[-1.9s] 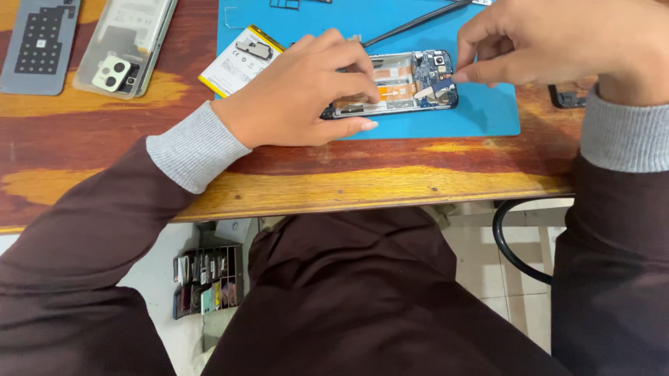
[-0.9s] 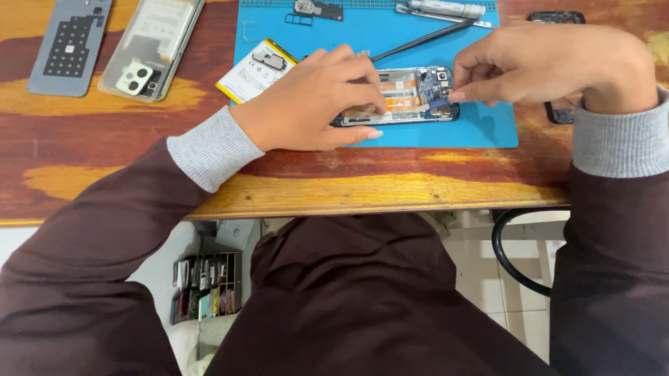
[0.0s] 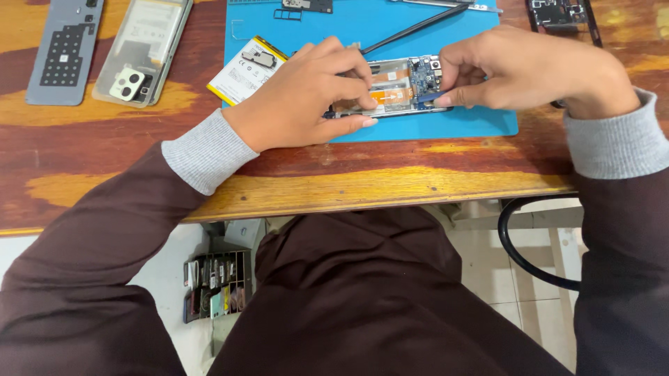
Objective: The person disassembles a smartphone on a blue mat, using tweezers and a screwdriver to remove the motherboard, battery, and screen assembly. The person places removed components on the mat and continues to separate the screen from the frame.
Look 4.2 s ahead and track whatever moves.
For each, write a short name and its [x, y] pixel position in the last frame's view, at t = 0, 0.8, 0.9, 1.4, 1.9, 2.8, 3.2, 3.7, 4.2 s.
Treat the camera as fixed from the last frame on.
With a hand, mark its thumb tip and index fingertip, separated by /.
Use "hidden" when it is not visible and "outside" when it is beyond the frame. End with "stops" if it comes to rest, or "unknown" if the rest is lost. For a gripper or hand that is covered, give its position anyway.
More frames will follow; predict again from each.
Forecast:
blue pry tool: [430, 97] [429, 97] [426, 99] [420, 101] [420, 95] [422, 88] [419, 86] [415, 86] [421, 88]
left hand: [368, 128]/[364, 114] [367, 128]/[362, 112] [366, 127]/[361, 111] [368, 127]/[360, 112] [367, 128]/[361, 110] [363, 115]/[355, 105] [365, 104]/[358, 96] [358, 90]/[351, 89] [368, 96]/[352, 92]
right hand: [437, 108]/[449, 93] [438, 105]/[448, 96] [439, 105]/[447, 97] [436, 104]/[438, 95] [429, 98]/[438, 94] [414, 106]/[410, 88] [415, 102]/[412, 81] [413, 100]/[417, 86] [415, 102]/[418, 89]

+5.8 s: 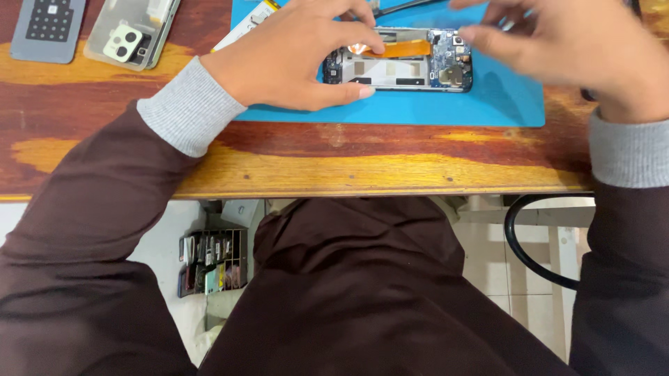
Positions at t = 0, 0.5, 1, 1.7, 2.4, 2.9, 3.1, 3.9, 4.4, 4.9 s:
blue pry tool: hidden hidden outside [484, 19] [467, 36] [463, 40] [520, 13] [494, 15] outside outside
black cleaning brush: [413, 5] [413, 5] [425, 3] [428, 54] [412, 57] [414, 61] [462, 61] [438, 61] [471, 48] [470, 14]
wide orange flex cable: [395, 49] [395, 50] [394, 54] [388, 53] [392, 53] [392, 56] [392, 56] [393, 54] [382, 61] [390, 74]
left hand: [361, 91]/[370, 55] [360, 95]/[373, 59] [362, 97]/[375, 61] [350, 110]/[371, 61] [351, 104]/[372, 63] [351, 107]/[372, 63] [352, 108]/[373, 63] [352, 109]/[373, 63] [355, 101]/[369, 29] [355, 113]/[355, 93]

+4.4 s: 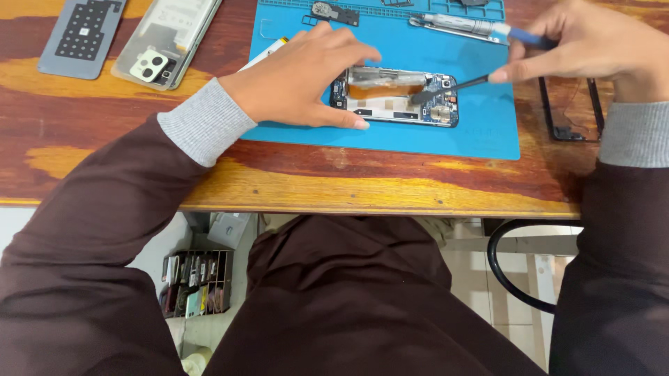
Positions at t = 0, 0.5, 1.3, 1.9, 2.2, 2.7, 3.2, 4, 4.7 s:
blue pry tool: [528, 38] [511, 41] [451, 108] [462, 70] [458, 72] [468, 68] [466, 35] [431, 33] [435, 27]
black cleaning brush: [465, 85] [457, 65] [418, 143] [420, 102] [424, 103] [424, 104] [428, 42] [414, 37] [420, 36]
wide orange flex cable: [385, 92] [393, 103] stops
left hand: [359, 126]/[374, 64] [359, 136]/[361, 118] [365, 129]/[356, 113] [368, 112]/[365, 70] [365, 113]/[359, 80] [362, 114]/[382, 76] [364, 117]/[371, 97] [366, 138]/[374, 100] [375, 128]/[393, 85]
right hand: [505, 82]/[518, 83] [498, 74]/[508, 87] [440, 144]/[425, 130] [439, 105]/[463, 106] [438, 108]/[442, 103] [443, 102]/[475, 103] [443, 52]/[440, 64] [440, 44]/[437, 85] [440, 47]/[438, 86]

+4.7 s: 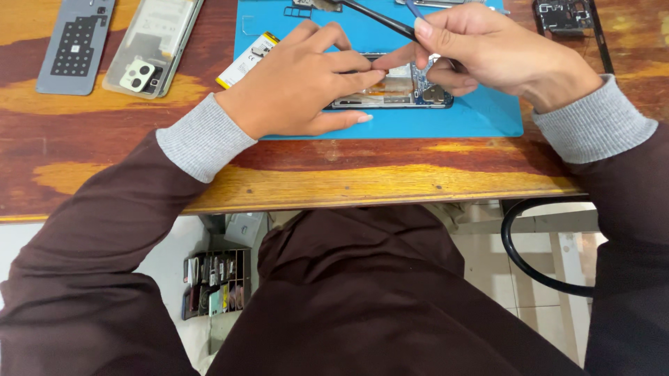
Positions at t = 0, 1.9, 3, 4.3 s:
blue pry tool: [415, 10] hidden [460, 5] [445, 15]
black cleaning brush: [389, 23] [446, 41] [412, 39] [422, 44]
narrow orange flex cable: [380, 72] [363, 76] [364, 72] [369, 70]
left hand: [364, 121]/[378, 76] [361, 123]/[358, 86] [362, 124]/[358, 82] [363, 119]/[357, 90]
right hand: [421, 31]/[424, 72] [466, 24]/[494, 23] [426, 36]/[435, 16] [446, 37]/[473, 28]

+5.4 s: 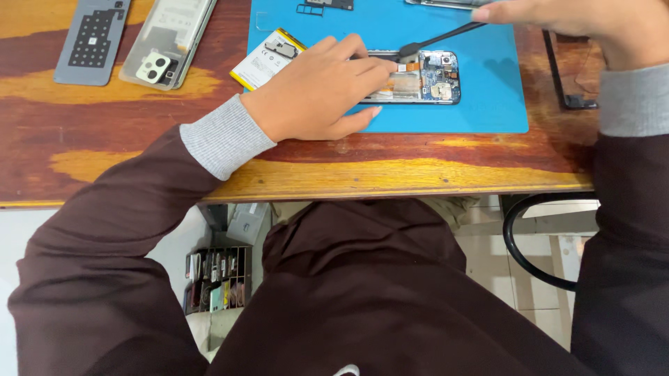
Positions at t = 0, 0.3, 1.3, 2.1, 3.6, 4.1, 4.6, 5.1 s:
blue pry tool: [459, 14] [460, 14] [435, 22] [455, 4] hidden outside outside outside
black cleaning brush: [416, 42] [413, 41] [392, 51] [401, 47] [464, 52] [466, 57] [464, 57] [469, 34]
narrow orange flex cable: [402, 67] [388, 64] [388, 64] [388, 64] [403, 59] stops
left hand: [372, 111]/[387, 73] [371, 113]/[371, 84] [334, 117]/[329, 48] [332, 117]/[332, 50] [389, 134]/[413, 75] [387, 132]/[409, 80] stops

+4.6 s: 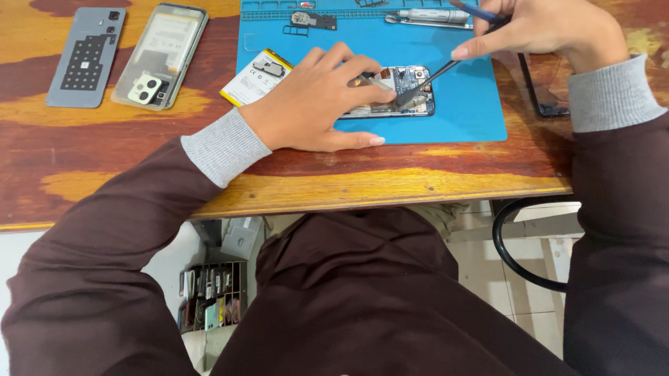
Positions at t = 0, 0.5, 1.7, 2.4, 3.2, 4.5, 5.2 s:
blue pry tool: [479, 13] [502, 1] [478, 11] outside [411, 32] outside [454, 14]
black cleaning brush: [443, 70] [446, 48] [445, 69] [442, 15] [371, 64] [449, 39] [414, 37]
narrow orange flex cable: [379, 75] [381, 74] [379, 79] [363, 83] stops
left hand: [373, 144]/[388, 97] [373, 142]/[391, 95] [373, 139]/[393, 98] [306, 133]/[308, 66] [277, 107]/[281, 60] [317, 111]/[279, 96] [334, 131]/[331, 71]
right hand: [462, 57]/[487, 46] [464, 41]/[491, 34] [465, 55]/[492, 49] [471, 6]/[493, 9] [392, 60]/[416, 60] [476, 25]/[492, 14] [437, 25]/[452, 40]

